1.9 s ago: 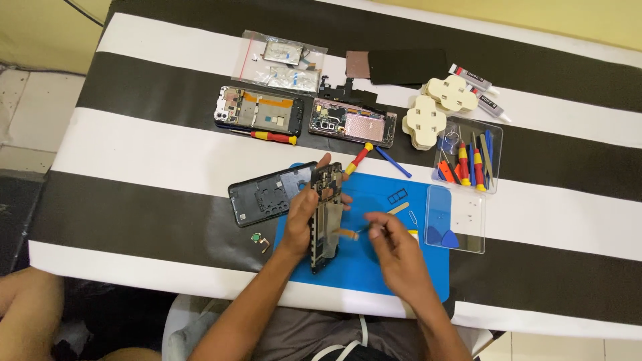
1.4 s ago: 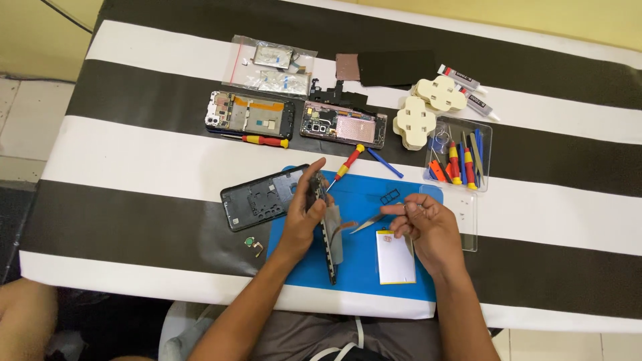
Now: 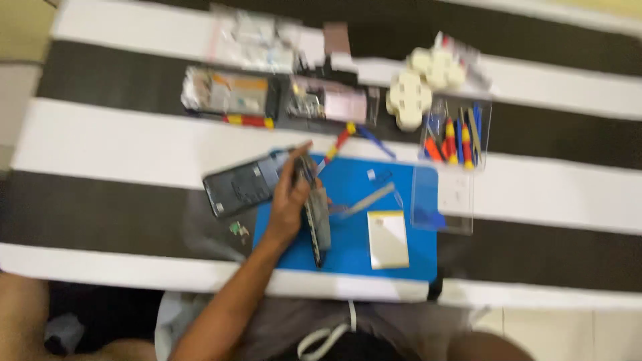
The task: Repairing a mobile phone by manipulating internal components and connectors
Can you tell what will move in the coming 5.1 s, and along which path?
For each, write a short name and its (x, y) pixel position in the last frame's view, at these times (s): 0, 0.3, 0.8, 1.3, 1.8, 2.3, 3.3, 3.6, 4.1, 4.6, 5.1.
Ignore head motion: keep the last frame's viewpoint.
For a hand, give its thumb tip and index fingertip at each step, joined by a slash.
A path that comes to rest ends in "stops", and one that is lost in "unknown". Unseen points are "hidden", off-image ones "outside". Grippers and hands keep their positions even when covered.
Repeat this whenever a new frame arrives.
opened black smartphone with orange ribbon cable: (315, 211) (315, 212) (276, 219) (195, 254) (196, 247) (192, 244) (192, 246) (188, 246) (191, 247) (195, 244) (194, 242)
white phone battery with yellow edges: (388, 240) (388, 240) (388, 240) (388, 246) (390, 253) (292, 169) (249, 176) stops
left hand: (299, 177)/(304, 140) (302, 179)/(306, 142) (254, 181)/(274, 140) (172, 206)/(186, 186) (173, 201)/(188, 177) (165, 197)/(187, 179) (165, 198)/(185, 177) (160, 198)/(179, 177) (166, 199)/(183, 179) (172, 197)/(186, 175) (173, 195)/(187, 173)
right hand: (434, 302)/(409, 291) (425, 316)/(414, 295) (390, 265)/(391, 218) (389, 267)/(389, 214) (401, 247)/(399, 232) (321, 163)/(329, 159) (249, 237)/(255, 228) (251, 233)/(255, 228) (248, 228)/(256, 226) (244, 241)/(245, 236) (254, 242)/(245, 241)

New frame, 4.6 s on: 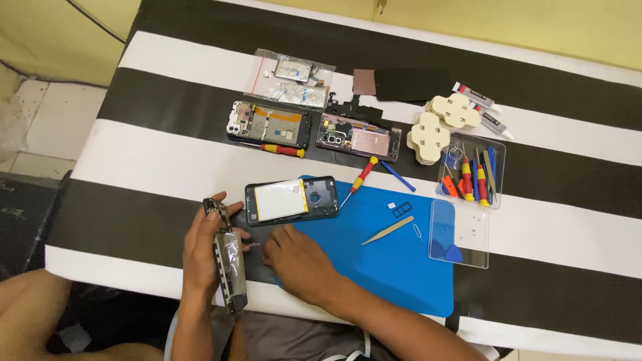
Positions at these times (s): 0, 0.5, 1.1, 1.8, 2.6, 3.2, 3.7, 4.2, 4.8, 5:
opened black smartphone with orange ribbon cable: (228, 258) (227, 256) (225, 257) (318, 242) (309, 250) (308, 248) (360, 234) (363, 221) (343, 211) (338, 209)
left hand: (214, 213)/(225, 194) (215, 212)/(226, 193) (214, 212)/(225, 194) (314, 207)/(327, 179) (302, 222)/(328, 197) (301, 220)/(329, 196) (356, 205)/(343, 171) (361, 217)/(364, 167) (342, 189)/(361, 164) (336, 186)/(357, 162)
right hand: (268, 259)/(269, 254) (277, 261)/(269, 259) (275, 203)/(272, 194) (441, 217)/(432, 214) (387, 269)/(382, 269) (404, 284)/(401, 283) (349, 283)/(365, 239) (373, 278)/(382, 227) (411, 204)/(405, 198) (408, 206)/(402, 199)

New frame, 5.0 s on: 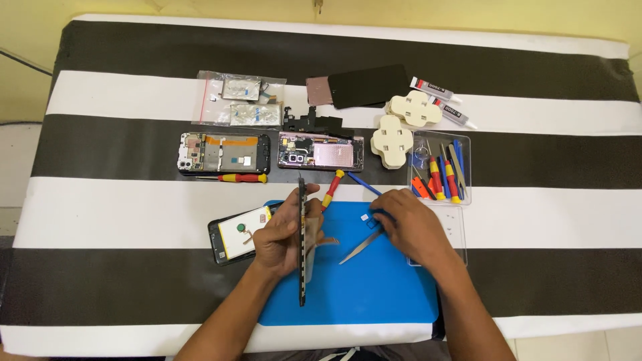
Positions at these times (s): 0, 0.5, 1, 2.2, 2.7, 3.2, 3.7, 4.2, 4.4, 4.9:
opened black smartphone with orange ribbon cable: (304, 242) (300, 237) (300, 239) (314, 244) (320, 243) (318, 235) (318, 214) (311, 223) (311, 221) (308, 217)
blue triangular opening pick: (433, 257) (433, 257) (433, 257) (434, 256) (440, 241) (357, 254) (378, 260) stops
left hand: (297, 220)/(318, 185) (293, 217)/(314, 181) (294, 218)/(316, 185) (306, 226)/(322, 190) (317, 222)/(319, 187) (302, 207)/(307, 190) (292, 192)/(291, 174) (291, 205)/(288, 188) (296, 204)/(286, 185) (285, 197)/(280, 181)
right hand: (380, 217)/(373, 211) (360, 225)/(359, 221) (449, 180)/(447, 170) (429, 259)/(436, 248) (436, 251)/(439, 246) (358, 258)/(361, 258) (373, 264)/(376, 265) (374, 265)/(376, 269) (377, 267)/(381, 269) (375, 264)/(382, 271)

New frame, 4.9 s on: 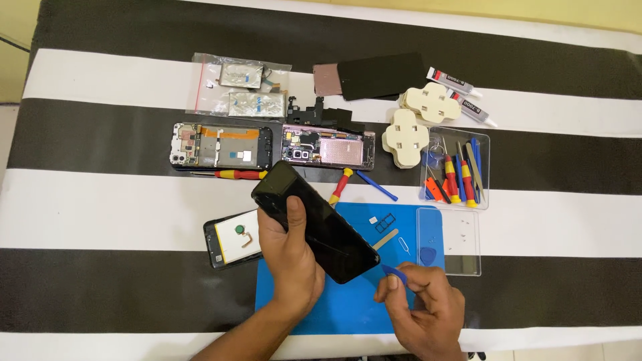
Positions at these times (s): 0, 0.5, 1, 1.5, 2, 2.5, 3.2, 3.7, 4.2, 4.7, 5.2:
opened black smartphone with orange ribbon cable: (316, 224) (316, 225) (317, 225) (313, 225) (312, 222) (340, 241) (375, 264) (394, 308) (388, 306) (383, 286) (375, 280)
blue triangular opening pick: (395, 275) (394, 271) (395, 271) (392, 269) (393, 262) (419, 260) (437, 247) (471, 276) (467, 272) (448, 244) (437, 236)
left hand: (292, 201)/(285, 181) (292, 201)/(286, 184) (295, 204)/(289, 187) (291, 206)/(283, 188) (292, 207)/(282, 187) (341, 227)/(324, 206) (383, 256)/(367, 227) (403, 299)/(391, 260) (400, 295)/(385, 256) (390, 274)/(379, 246) (386, 266)/(375, 242)
right hand: (390, 278)/(398, 286) (389, 276)/(398, 283) (389, 276)/(399, 285) (387, 274)/(389, 275) (389, 268)/(390, 273) (411, 262)/(412, 255) (429, 245)/(423, 232) (466, 275)/(450, 263) (461, 273)/(441, 260) (442, 245)/(429, 242) (430, 237)/(419, 233)

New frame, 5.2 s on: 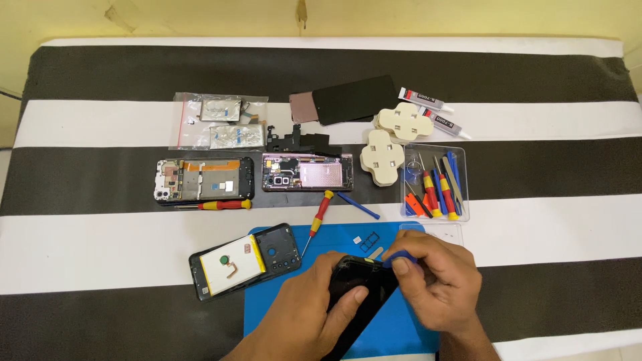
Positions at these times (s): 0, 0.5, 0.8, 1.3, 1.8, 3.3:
opened black smartphone with orange ribbon cable: (353, 304) (347, 298) (344, 294) (340, 291) (340, 289) (337, 286)
blue triangular opening pick: (399, 259) (383, 243) (378, 241) (368, 238) (366, 236) (371, 241)
left hand: (362, 290)/(354, 265) (357, 277)/(349, 255) (355, 274)/(346, 249) (352, 271)/(345, 244) stops
right hand: (395, 259)/(387, 256) (382, 242)/(374, 242) (376, 235)/(367, 242) (371, 237)/(355, 229) (371, 235)/(354, 226) (379, 242)/(361, 234)

